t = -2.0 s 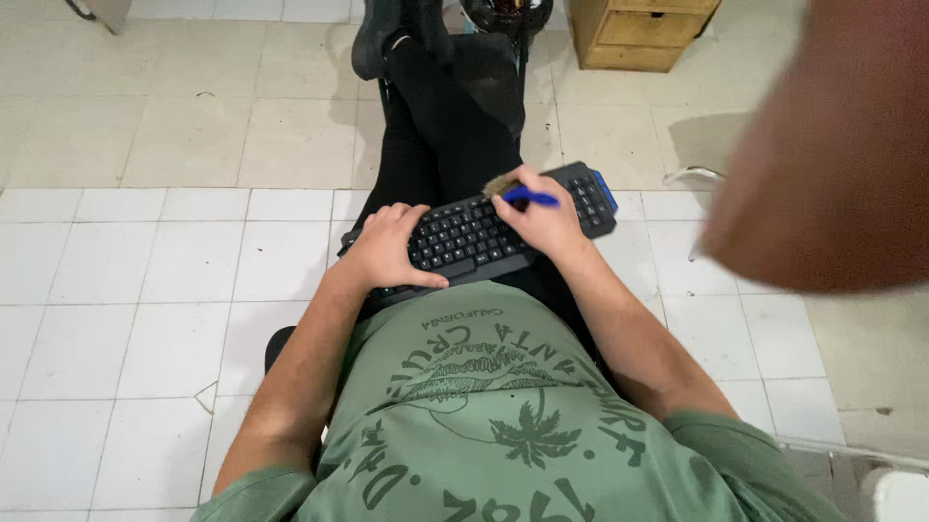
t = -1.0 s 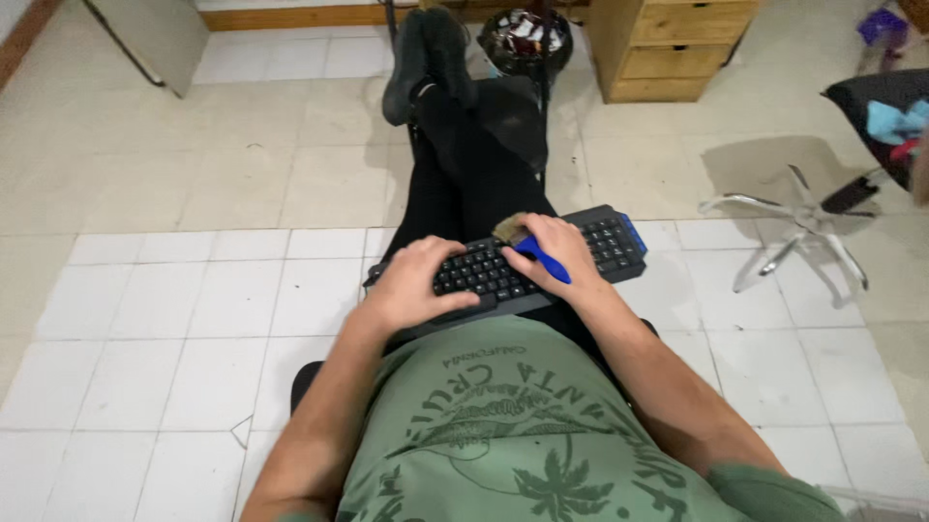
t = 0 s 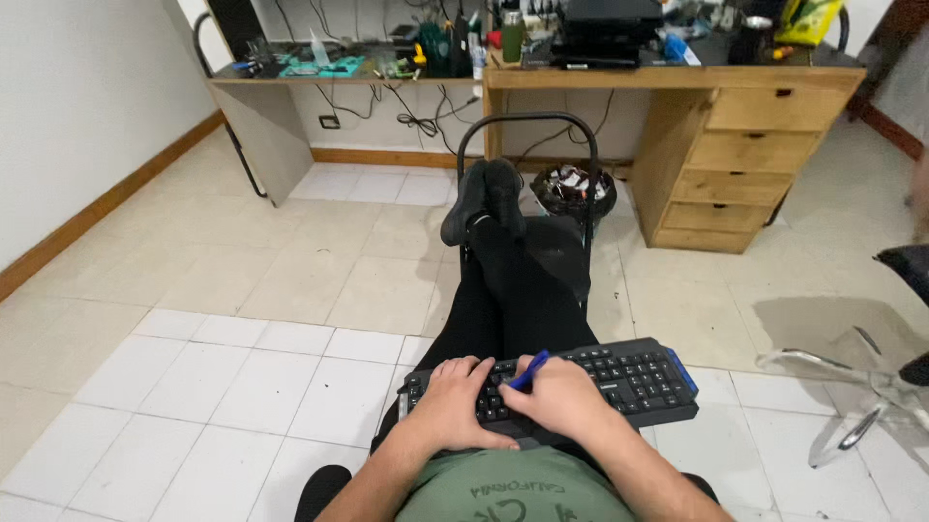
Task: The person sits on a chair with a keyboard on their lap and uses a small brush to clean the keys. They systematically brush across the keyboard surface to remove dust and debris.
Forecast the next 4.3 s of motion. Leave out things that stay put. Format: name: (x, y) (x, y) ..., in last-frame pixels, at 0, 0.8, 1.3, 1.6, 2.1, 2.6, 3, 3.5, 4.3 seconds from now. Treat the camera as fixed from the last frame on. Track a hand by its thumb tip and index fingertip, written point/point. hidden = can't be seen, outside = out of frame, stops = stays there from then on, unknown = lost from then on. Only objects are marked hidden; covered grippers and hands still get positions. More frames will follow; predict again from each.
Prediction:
black keyboard with blue trim: (546, 394) (537, 390) (538, 391) (540, 394) (538, 394) (520, 394) stops
small blue-handled brush: (521, 378) (561, 364) (565, 346) (560, 361) (578, 346) (613, 344) (567, 352) (589, 340) (558, 346)
left hand: (514, 450)/(492, 358) (510, 445)/(491, 358) (511, 439)/(488, 356) (513, 445)/(491, 359) (511, 443)/(492, 358) (476, 449)/(469, 361) (478, 445)/(472, 360) (481, 448)/(470, 362) (485, 445)/(474, 361)
right hand: (503, 389)/(527, 389) (528, 380)/(551, 381) (540, 356)/(564, 358) (531, 377)/(551, 373) (557, 361)/(580, 361) (579, 362)/(609, 366) (545, 375)/(568, 366) (559, 367)/(581, 358) (534, 368)/(559, 373)

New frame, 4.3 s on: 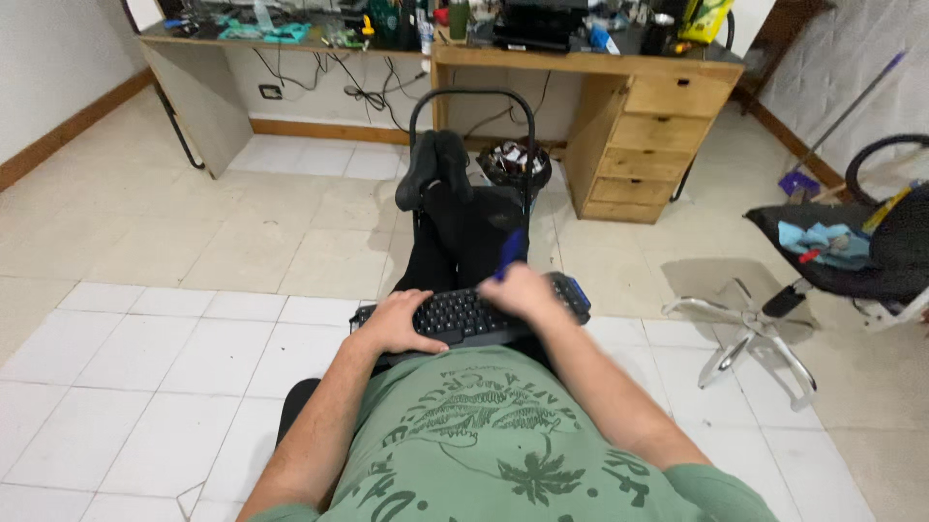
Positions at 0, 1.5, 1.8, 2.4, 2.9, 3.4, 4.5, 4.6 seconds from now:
small blue-handled brush: (502, 268) (562, 259) (553, 266) (552, 261) (529, 262) (508, 283) (482, 271) (480, 275)
right hand: (483, 285)/(503, 292) (540, 272)/(561, 274) (524, 287)/(540, 292) (533, 272)/(550, 274) (511, 274)/(529, 276) (484, 300)/(499, 293) (472, 287)/(475, 282) (470, 291)/(477, 293)

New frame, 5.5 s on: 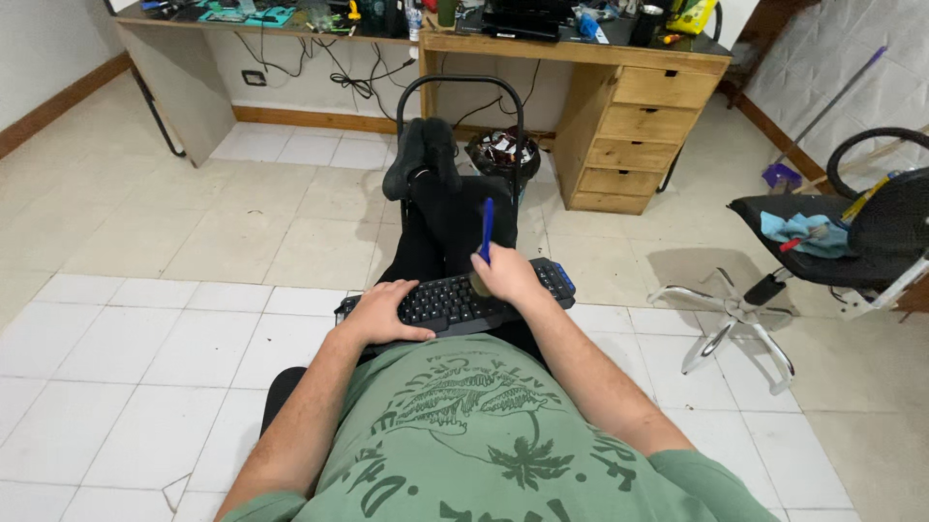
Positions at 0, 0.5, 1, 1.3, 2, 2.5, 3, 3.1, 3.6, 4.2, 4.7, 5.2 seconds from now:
small blue-handled brush: (485, 251) (474, 258) (464, 264) (467, 263) (483, 264) (498, 245) (513, 226) (520, 224) (549, 221) (564, 232) (531, 252) (517, 258)
left hand: (432, 340)/(418, 282) (433, 340)/(419, 281) (432, 341)/(419, 283) (433, 339)/(419, 282) (432, 339)/(418, 281) (432, 339)/(418, 281) (430, 346)/(422, 268) (432, 347)/(423, 268) (428, 297)/(416, 260) (422, 295)/(414, 271) stops
right hand: (475, 258)/(482, 263) (464, 268)/(469, 273) (451, 275)/(454, 279) (454, 275)/(457, 279) (474, 281)/(481, 280) (488, 252)/(493, 254) (496, 238)/(498, 238) (505, 230)/(507, 228) (529, 229)/(534, 241) (546, 237)/(545, 230) (512, 261)/(507, 252) (495, 271)/(501, 268)

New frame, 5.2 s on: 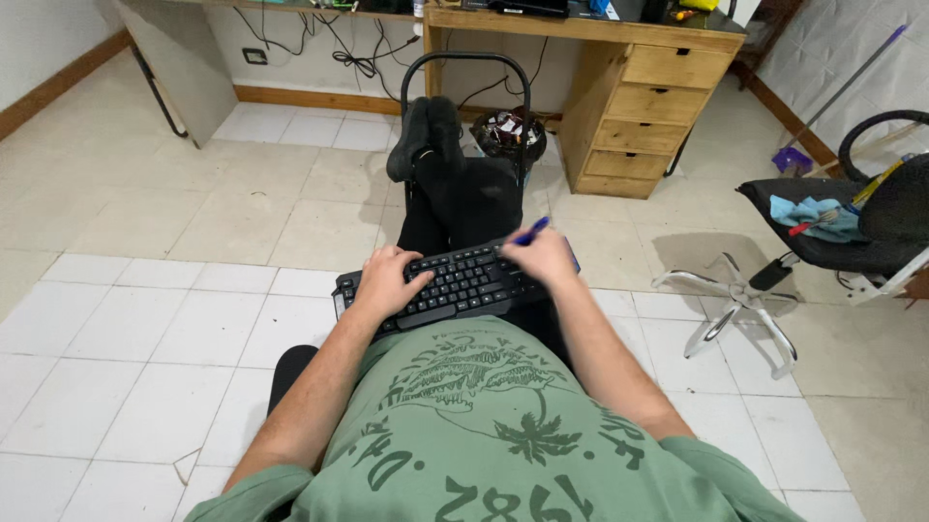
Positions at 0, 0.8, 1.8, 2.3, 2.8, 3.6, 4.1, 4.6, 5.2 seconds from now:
small blue-handled brush: (524, 239) (514, 232) (550, 223) (519, 228) (476, 246) (535, 225) (475, 244) (494, 238) (503, 228)
left hand: (430, 276)/(421, 258) (456, 320)/(425, 267) stops
right hand: (501, 252)/(508, 249) (497, 253)/(504, 250) (532, 233)/(538, 240) (498, 236)/(504, 233) (454, 258)/(463, 259) (517, 232)/(529, 236) (449, 252)/(459, 257) (473, 249)/(480, 253) (491, 241)/(498, 243)

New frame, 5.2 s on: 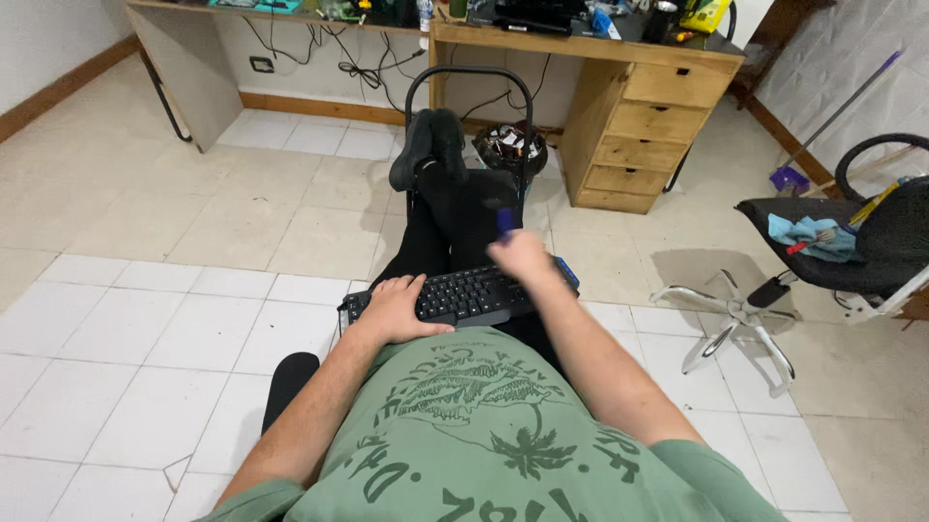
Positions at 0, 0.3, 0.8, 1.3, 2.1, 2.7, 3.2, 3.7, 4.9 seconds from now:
small blue-handled brush: (504, 238) (509, 242) (495, 248) (534, 237) (524, 239) (534, 239) (538, 242) stops
right hand: (492, 251)/(499, 253) (484, 245)/(493, 250) (463, 249)/(471, 257) (508, 235)/(520, 244) (511, 246)/(512, 240) (519, 245)/(522, 236) (514, 254)/(526, 247) (523, 250)/(534, 242) (513, 249)/(529, 253)

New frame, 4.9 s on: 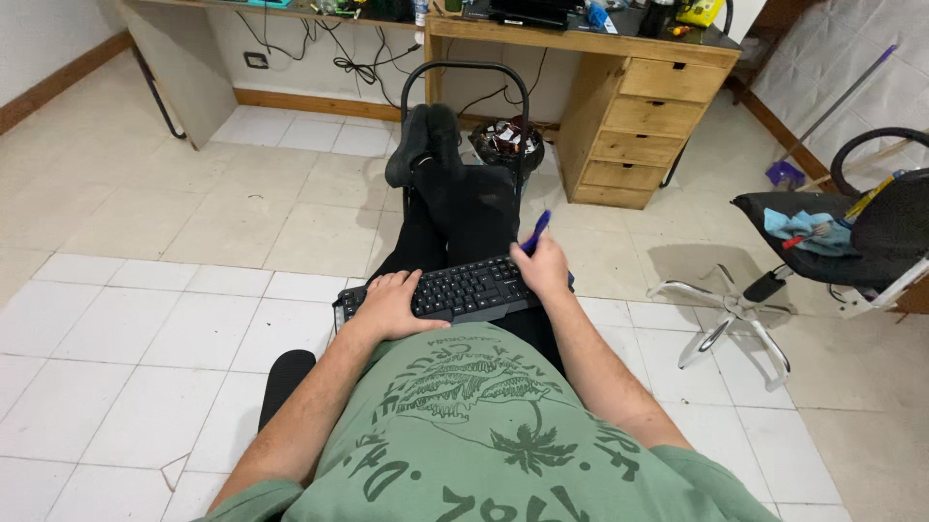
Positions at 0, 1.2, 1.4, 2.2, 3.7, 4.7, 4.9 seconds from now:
small blue-handled brush: (530, 242) (539, 245) (541, 246) (545, 245) (534, 237) (560, 235) (541, 242)
right hand: (510, 245)/(526, 248) (530, 239)/(529, 251) (533, 238)/(533, 249) (538, 232)/(537, 246) (525, 233)/(531, 242) (540, 227)/(545, 239) (522, 238)/(528, 254)

